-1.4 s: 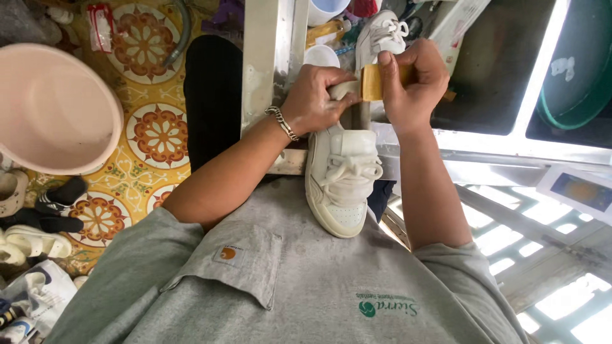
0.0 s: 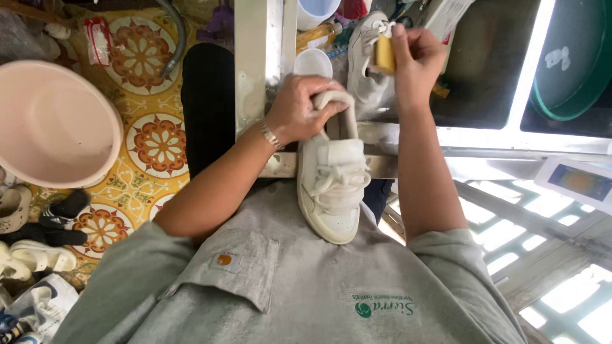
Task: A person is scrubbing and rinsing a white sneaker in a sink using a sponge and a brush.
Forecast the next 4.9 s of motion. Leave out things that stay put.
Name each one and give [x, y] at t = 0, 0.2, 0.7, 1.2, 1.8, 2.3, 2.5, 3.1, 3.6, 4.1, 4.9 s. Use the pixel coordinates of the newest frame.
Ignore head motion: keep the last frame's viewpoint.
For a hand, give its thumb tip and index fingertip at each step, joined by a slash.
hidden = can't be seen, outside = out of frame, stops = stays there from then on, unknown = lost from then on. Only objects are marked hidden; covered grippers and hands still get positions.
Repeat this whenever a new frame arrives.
white leather sneaker: [334, 174] [318, 173] [321, 174] [327, 175] [329, 182] [354, 146] [389, 97] [416, 99] [417, 106] [411, 111] [420, 88]
yellow wooden scrub brush: [384, 54] [375, 62] [372, 70] [367, 80] [342, 96] hidden hidden hidden hidden hidden hidden
left hand: [349, 105]/[346, 102] [316, 105]/[314, 96] [323, 109]/[321, 101] [336, 103]/[330, 97] [330, 112]/[327, 105] [354, 58]/[356, 73] outside/[398, 5] [421, 56]/[424, 18] [416, 30]/[418, 34] [394, 56]/[425, 24] [427, 46]/[427, 56]
right hand: [397, 27]/[395, 46] [387, 37]/[363, 54] [306, 76]/[304, 71] [404, 67]/[362, 61] [360, 71]/[359, 90] [409, 54]/[389, 56] [408, 50]/[378, 55] [436, 66]/[431, 56] [442, 69]/[416, 75] [443, 80]/[422, 82] [440, 75]/[465, 43]

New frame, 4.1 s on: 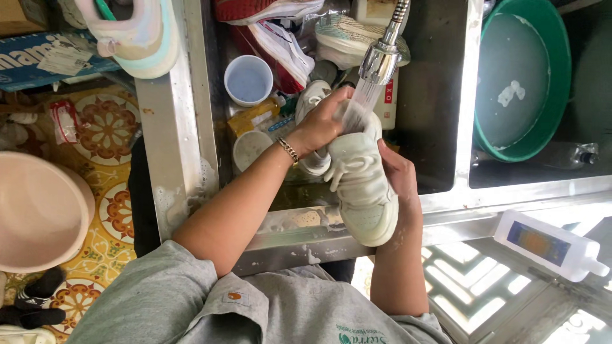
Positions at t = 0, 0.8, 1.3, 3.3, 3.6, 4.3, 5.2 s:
white leather sneaker: [361, 177] [364, 157] [348, 151] [286, 70] [286, 83] [289, 88] [295, 89]
left hand: [334, 129]/[357, 98] [362, 119]/[368, 123] [302, 99]/[313, 98] [295, 47]/[284, 59] [295, 47]/[281, 62] [296, 43]/[284, 65] [289, 31]/[293, 41]
right hand: [390, 142]/[373, 142] [381, 144]/[400, 112] [371, 133]/[365, 117] outside [421, 47]/[401, 52] [354, 91]/[355, 102] outside

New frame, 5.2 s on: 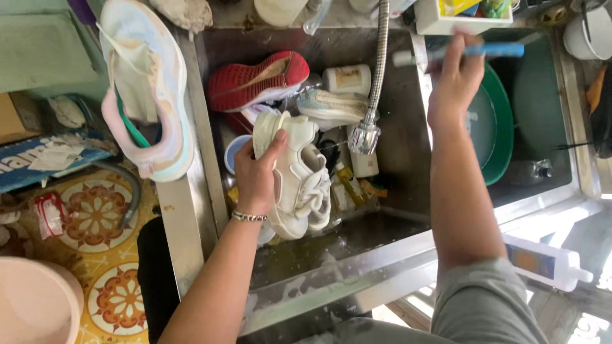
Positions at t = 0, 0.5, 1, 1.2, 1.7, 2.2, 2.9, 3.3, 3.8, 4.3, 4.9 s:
white leather sneaker: [292, 174] [294, 174] [295, 173] [294, 174] [295, 179] [306, 202] [309, 206] [313, 200] [317, 194] [316, 203] [317, 204]
blue and green toothbrush: [461, 53] outside outside [449, 5] [372, 112] [379, 190] [370, 206] [369, 216] [362, 230] [367, 213] [378, 212]
left hand: [282, 132]/[284, 135] [283, 132]/[286, 133] [274, 126]/[283, 139] [269, 125]/[282, 127] [280, 123]/[288, 134] [323, 152]/[318, 163] [324, 160]/[318, 178] [329, 167]/[304, 187] [327, 166]/[310, 182] [335, 183]/[322, 189] [335, 178]/[324, 190]
right hand: [455, 39]/[448, 41] outside outside [462, 8]/[460, 1] [392, 117]/[385, 120] [395, 187]/[400, 198] [376, 205]/[388, 219] [376, 212]/[389, 227] [365, 230]/[376, 249] [360, 208]/[378, 212] [377, 208]/[394, 221]

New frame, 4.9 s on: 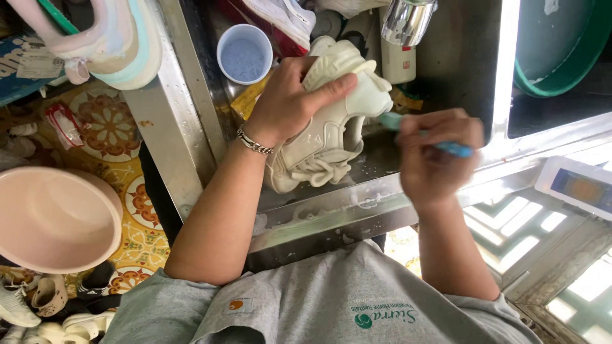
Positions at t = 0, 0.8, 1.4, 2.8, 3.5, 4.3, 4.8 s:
white leather sneaker: [327, 117] [307, 97] [305, 97] [313, 114] [316, 130] [313, 87] [259, 46]
blue and green toothbrush: [409, 128] outside outside [412, 82] [444, 58] hidden hidden
left hand: [354, 79]/[339, 98] [282, 12]/[299, 36] [255, 6]/[286, 14] [315, 25]/[326, 52] [299, 21]/[331, 35] [244, 35]/[273, 13] [198, 118]/outside
right hand: [408, 122]/[430, 140] outside outside [410, 88]/[436, 112] [471, 50]/[502, 68] unknown

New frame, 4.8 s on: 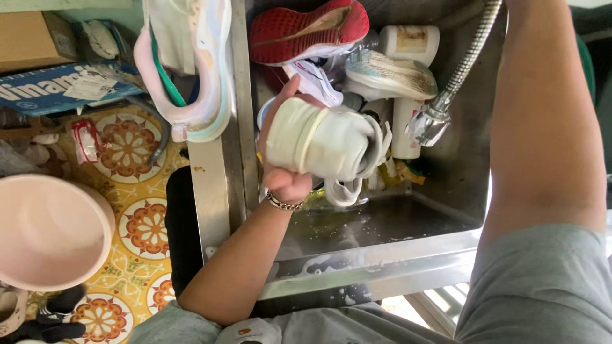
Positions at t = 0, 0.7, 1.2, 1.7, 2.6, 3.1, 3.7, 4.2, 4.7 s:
white leather sneaker: [323, 141] [319, 155] [334, 169] [333, 165] [343, 147] [347, 140] [346, 137] [344, 146] [336, 157]
blue and green toothbrush: hidden [447, 189] [408, 205] [421, 204] hidden hidden [595, 40] [457, 172] [425, 163]
left hand: [266, 189]/[293, 82] [252, 178]/[290, 115] [269, 198]/[313, 130] [272, 189]/[313, 124] [315, 150]/[322, 104] [330, 150]/[325, 96] [332, 139]/[324, 99] [300, 121]/[330, 108] [285, 90]/[319, 102]

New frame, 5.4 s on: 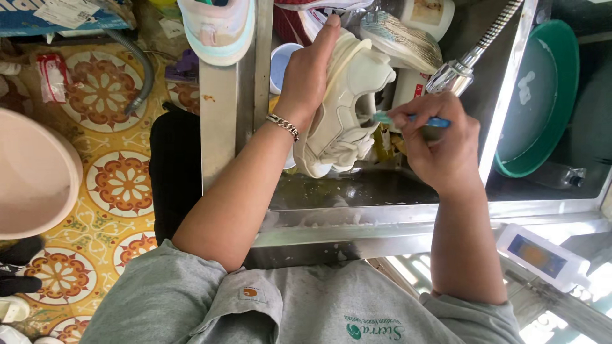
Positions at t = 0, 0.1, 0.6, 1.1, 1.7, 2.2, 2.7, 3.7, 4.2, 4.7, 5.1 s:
white leather sneaker: [344, 103] [345, 103] [343, 111] [339, 109] [389, 151] [478, 212] [495, 213] stops
blue and green toothbrush: [402, 118] [416, 108] [403, 124] [425, 156] hidden hidden hidden hidden hidden hidden hidden
pastel sneaker with worn sole: [402, 40] [402, 40] [402, 40] [402, 40] [402, 40] [402, 40] [402, 40] [395, 68] [398, 121] [409, 99] [394, 101]
left hand: [333, 33]/[317, 51] [326, 45]/[337, 15] [333, 21]/[354, 43] [327, 24]/[344, 39] [355, 88]/[381, 99] [408, 23]/[424, 7] outside [329, 175]/[338, 165] [398, 138]/[382, 85] [409, 111]/[399, 85] [417, 113]/[393, 106]
right hand: [406, 111]/[421, 117] [417, 107]/[436, 116] [414, 121]/[430, 133] [417, 167]/[430, 165] [378, 220]/[429, 182] [445, 239]/[494, 242] [443, 187]/[447, 185] [407, 78]/[423, 64] [400, 137]/[398, 118] [446, 130]/[408, 112] [431, 118]/[430, 95]

